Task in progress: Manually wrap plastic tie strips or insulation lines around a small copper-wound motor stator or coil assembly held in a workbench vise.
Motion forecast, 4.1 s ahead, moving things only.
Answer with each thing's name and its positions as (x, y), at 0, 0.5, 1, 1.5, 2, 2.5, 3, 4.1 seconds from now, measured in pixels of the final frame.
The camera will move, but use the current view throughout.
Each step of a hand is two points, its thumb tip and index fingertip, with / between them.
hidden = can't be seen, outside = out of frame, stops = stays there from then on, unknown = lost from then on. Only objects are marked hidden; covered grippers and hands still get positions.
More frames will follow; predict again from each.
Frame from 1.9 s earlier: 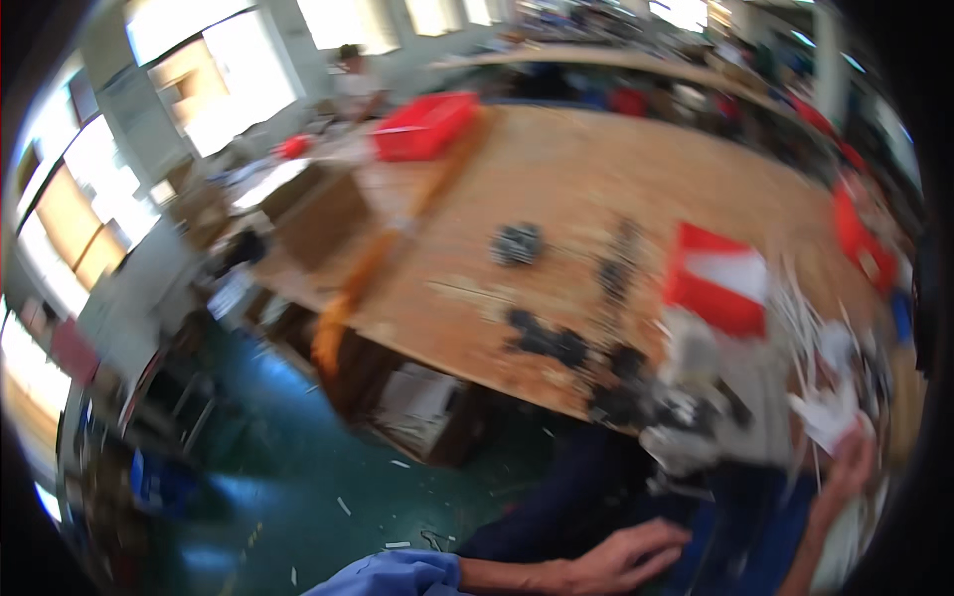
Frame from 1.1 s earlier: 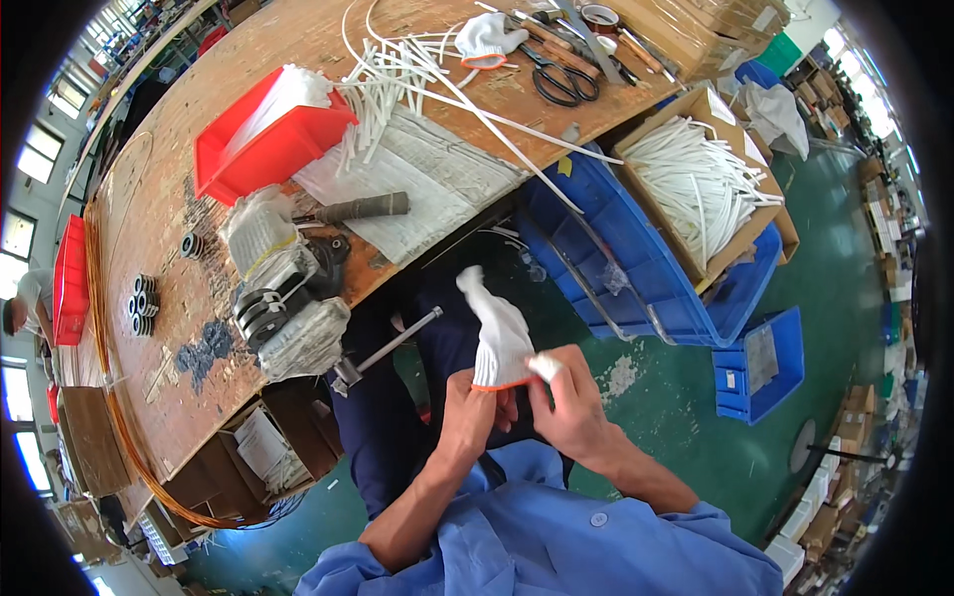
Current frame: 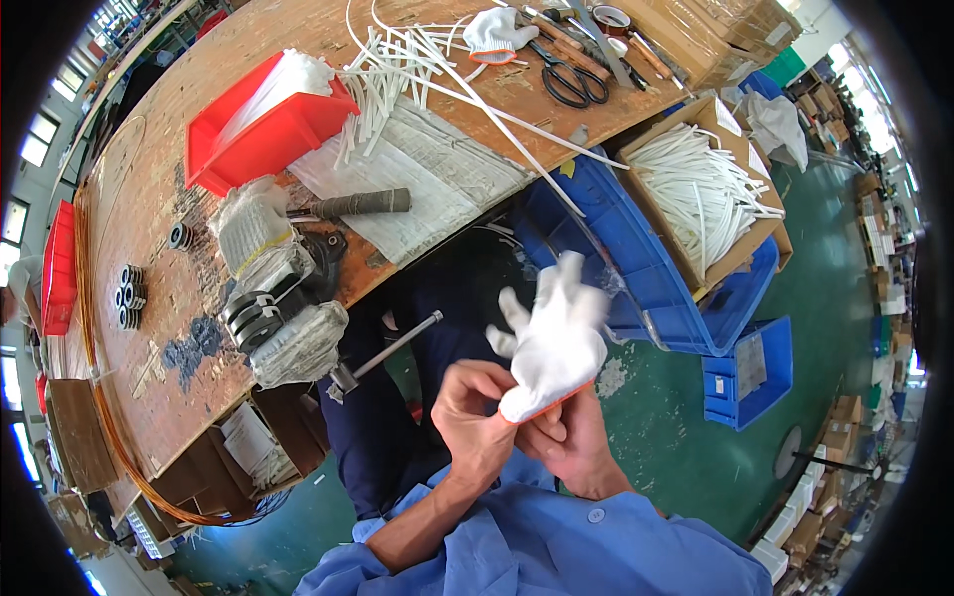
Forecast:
white glove with orange cuff: (555, 343) (555, 318) (557, 318) (594, 281) (602, 266) (563, 292) (532, 279) (580, 19)
white glove with orange cuff: (496, 34) (496, 34) (496, 34) (496, 34) (496, 34) (496, 34) (496, 34) (524, 13)
left hand: (530, 390)/(500, 385) (527, 381)/(527, 380) (562, 395)/(564, 391) (593, 392)/(594, 385) (589, 399)/(591, 385) (566, 393)/(569, 379) (551, 387)/(555, 376) (466, 376)/(471, 363)
right hand: (583, 354)/(559, 419) (599, 313)/(561, 287) (548, 296)/(503, 290) (675, 235)/(612, 180) (713, 232)/(614, 138) (481, 298)/(523, 169) (455, 329)/(453, 210) (531, 11)/(541, 14)

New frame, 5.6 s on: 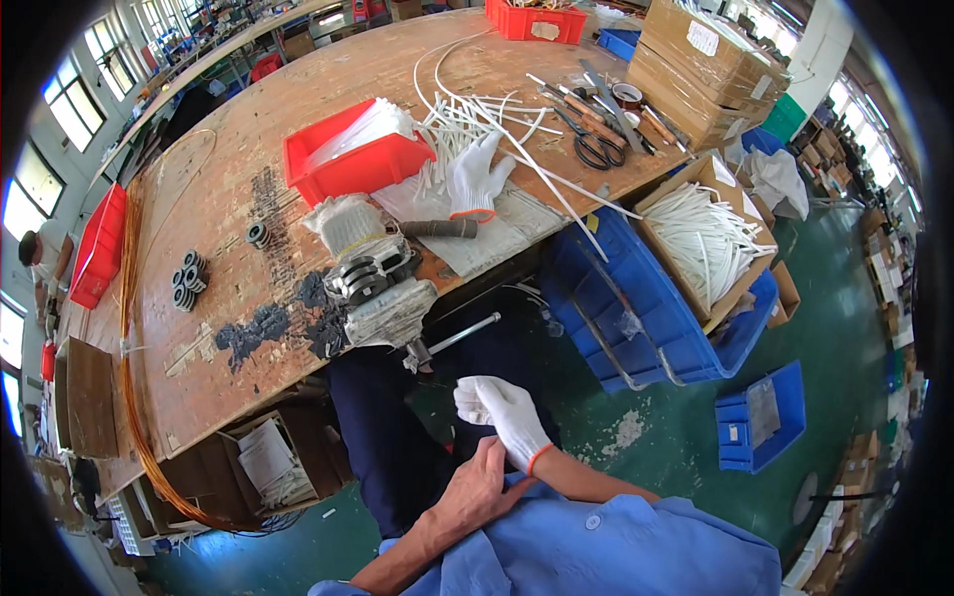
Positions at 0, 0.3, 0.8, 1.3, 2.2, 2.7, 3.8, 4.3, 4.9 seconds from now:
white glove with orange cuff: (507, 417) (476, 422) (452, 410) (427, 413) (415, 437) (367, 411) (319, 457) (225, 352) hidden
white glove with orange cuff: (477, 179) (477, 179) (477, 179) (477, 179) (477, 179) (477, 179) (477, 179) (477, 179) (522, 241)
left hand: (531, 479)/(507, 450) (491, 466)/(478, 460) (437, 425)/(445, 456) (406, 416)/(422, 397) (410, 443)/(417, 425) (363, 421)/(383, 403) (279, 420)/(296, 401) (162, 317)/(200, 312) (558, 287)/(533, 263)
right hand: (479, 383)/(463, 386) (442, 397)/(433, 403) (414, 393)/(426, 369) (392, 405)/(419, 369) (366, 439)/(395, 396) (380, 482)/(381, 442) (386, 547)/(369, 546) (492, 271)/(500, 259) (557, 275)/(555, 240)

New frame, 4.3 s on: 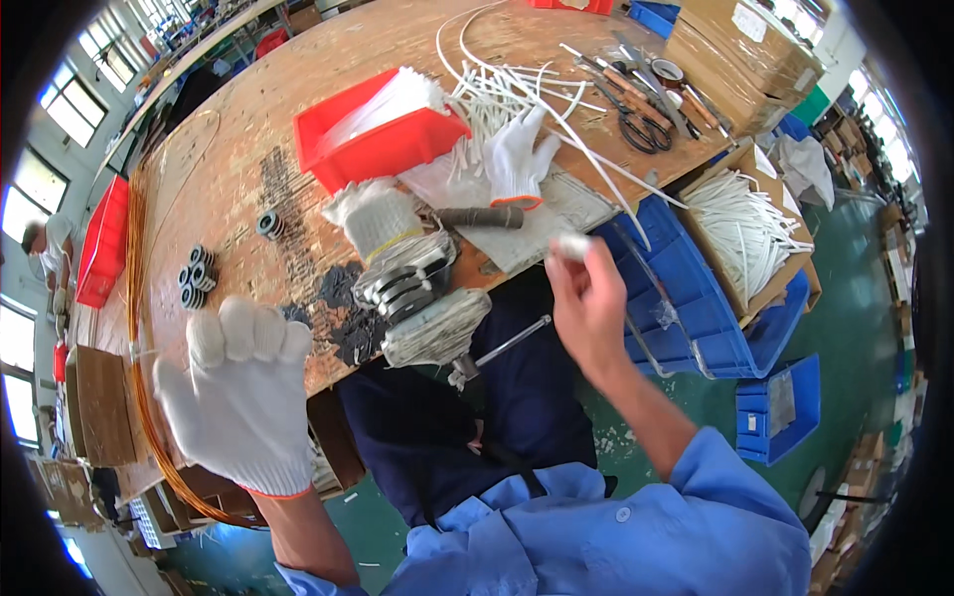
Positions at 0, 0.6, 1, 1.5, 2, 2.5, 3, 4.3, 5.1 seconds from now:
white-sleeved copper wire: (574, 139) (574, 139) (574, 139) (574, 139) (574, 139) (574, 139) (569, 86) (517, 293) (511, 266)
stack of gray ring cores: (270, 225) (270, 225) (270, 225) (270, 225) (270, 225) (270, 225) (270, 225) (270, 225) (241, 247)
white glove with orange cuff: (519, 161) (573, 231) (594, 331) (624, 378) (627, 386) (650, 297) (616, 157) hidden hidden
left hand: (161, 363)/(206, 354) (625, 298)/(597, 268) (615, 372)/(606, 377) (619, 446)/(611, 450) (623, 457)/(620, 458) (639, 427)/(632, 425) (589, 392)/(583, 335) (296, 266)/(270, 248) (249, 243)/(235, 231)
right hand: (545, 269)/(553, 256) (621, 281)/(624, 244) (627, 381)/(624, 368) (640, 372)/(627, 350) (610, 357)/(599, 339) (659, 254)/(647, 200) (594, 119)/(596, 104) (528, 516)/(502, 491) (449, 519)/(417, 501)

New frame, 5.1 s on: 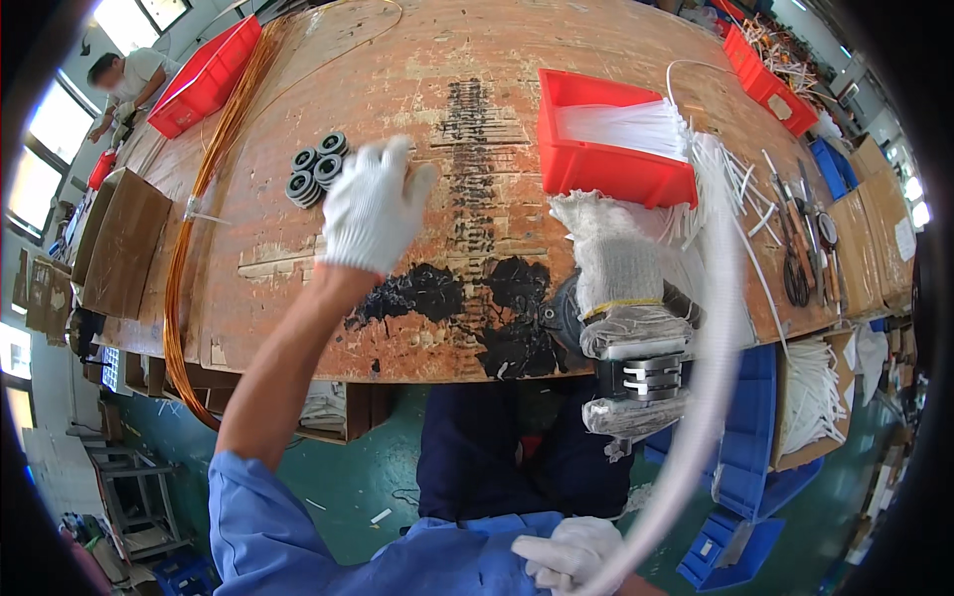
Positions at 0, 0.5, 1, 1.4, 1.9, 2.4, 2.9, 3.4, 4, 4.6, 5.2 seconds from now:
white-sleeved copper wire: (713, 380) (491, 471) (492, 419) (512, 497) (528, 525) (583, 537) (492, 572) (435, 475) (505, 363) (481, 331) (493, 339)
left hand: (424, 172)/(403, 145) (408, 257)/(434, 252) (431, 202)/(459, 201) (302, 346)/(326, 302) (217, 451)/(225, 448) (230, 484)/(218, 482) (323, 472)/(332, 440) (364, 322)/(376, 307) (507, 217)/(494, 165) (459, 173)/(442, 144) (482, 191)/(484, 166)
right hand: (530, 568)/(517, 549) (510, 515)/(494, 514) (522, 474)/(509, 469) (525, 504)/(524, 498) (641, 502)/(646, 489) (704, 497)/(704, 480) (563, 539)/(544, 514) (452, 495)/(432, 481) (504, 409)/(484, 411) (488, 409)/(476, 435) (503, 407)/(485, 436)

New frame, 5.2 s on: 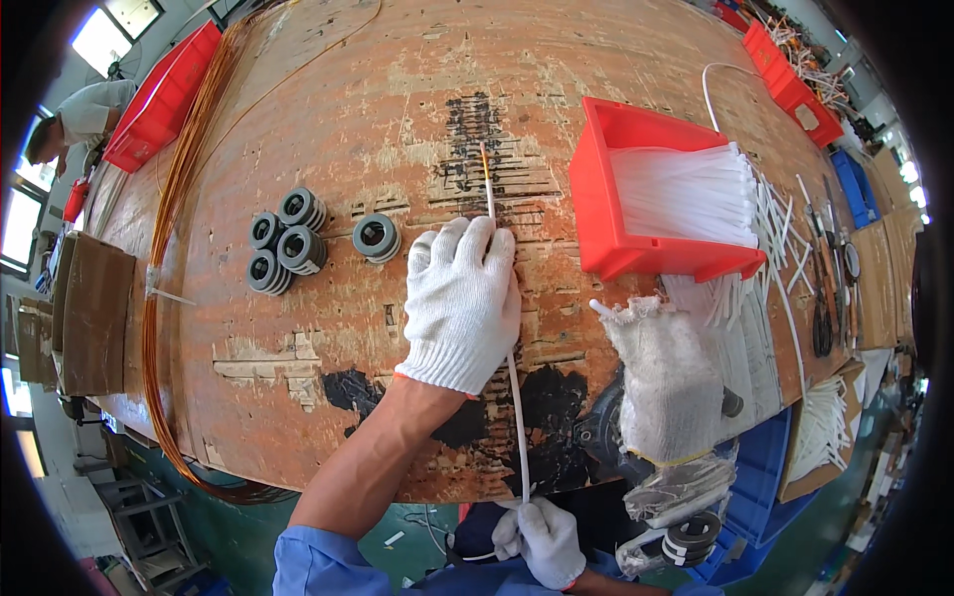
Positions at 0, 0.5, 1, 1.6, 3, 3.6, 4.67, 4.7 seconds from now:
white-sleeved copper wire: (523, 469) (516, 473) (518, 472) (518, 478) (515, 487) outside (691, 565) (693, 565)
left hand: (503, 269)/(504, 234) (494, 278)/(490, 236) (492, 273)/(492, 234) (500, 265)/(490, 234) (537, 268)/(505, 209) outside/(589, 569) (664, 562)/(658, 541) (649, 560)/(647, 533)
right hand: (527, 503)/(509, 527) (520, 509)/(507, 535) (521, 503)/(507, 529) (508, 485)/(494, 499) (501, 488)/(490, 487) outside/(557, 585) (698, 583)/(682, 595) (699, 579)/(683, 592)

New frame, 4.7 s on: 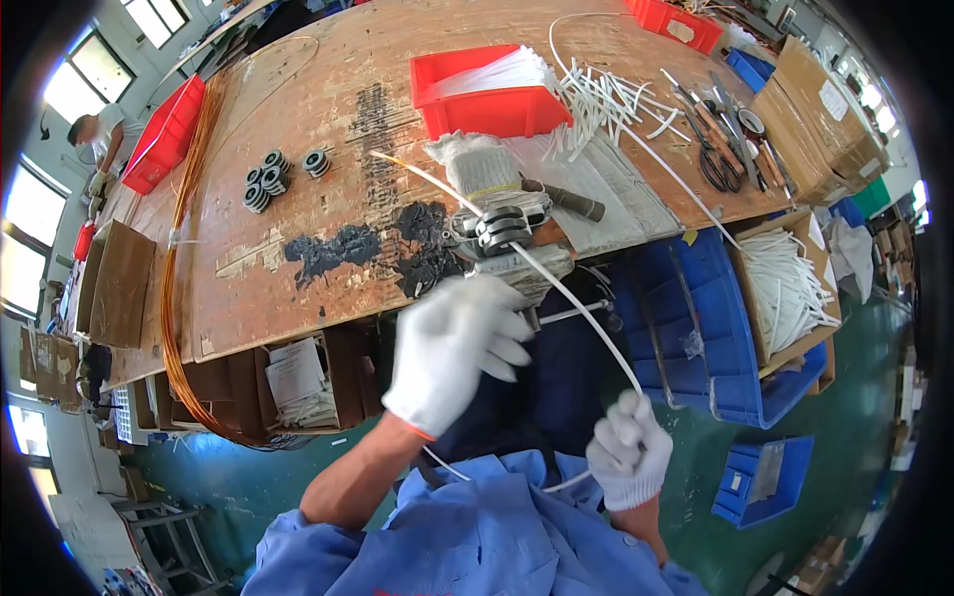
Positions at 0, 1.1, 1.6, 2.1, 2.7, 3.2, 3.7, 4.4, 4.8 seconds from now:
white-sleeved copper wire: (629, 377) (524, 260) (535, 272) (519, 296) (592, 308) (479, 469) (460, 217) (343, 179) (294, 200)
left hand: (486, 278)/(505, 287) (374, 206)/(391, 185) (478, 215)/(505, 222) (481, 207)/(495, 199) (487, 236)/(494, 199) (510, 247)/(501, 213) (501, 245)/(508, 211) (489, 252)/(497, 213) (501, 253)/(503, 215)
right hand: (652, 401)/(634, 415) (567, 299)/(537, 322) (558, 289)/(535, 315) (488, 325)/(467, 338) (632, 372)/(633, 364) (392, 296)/(395, 266) unknown

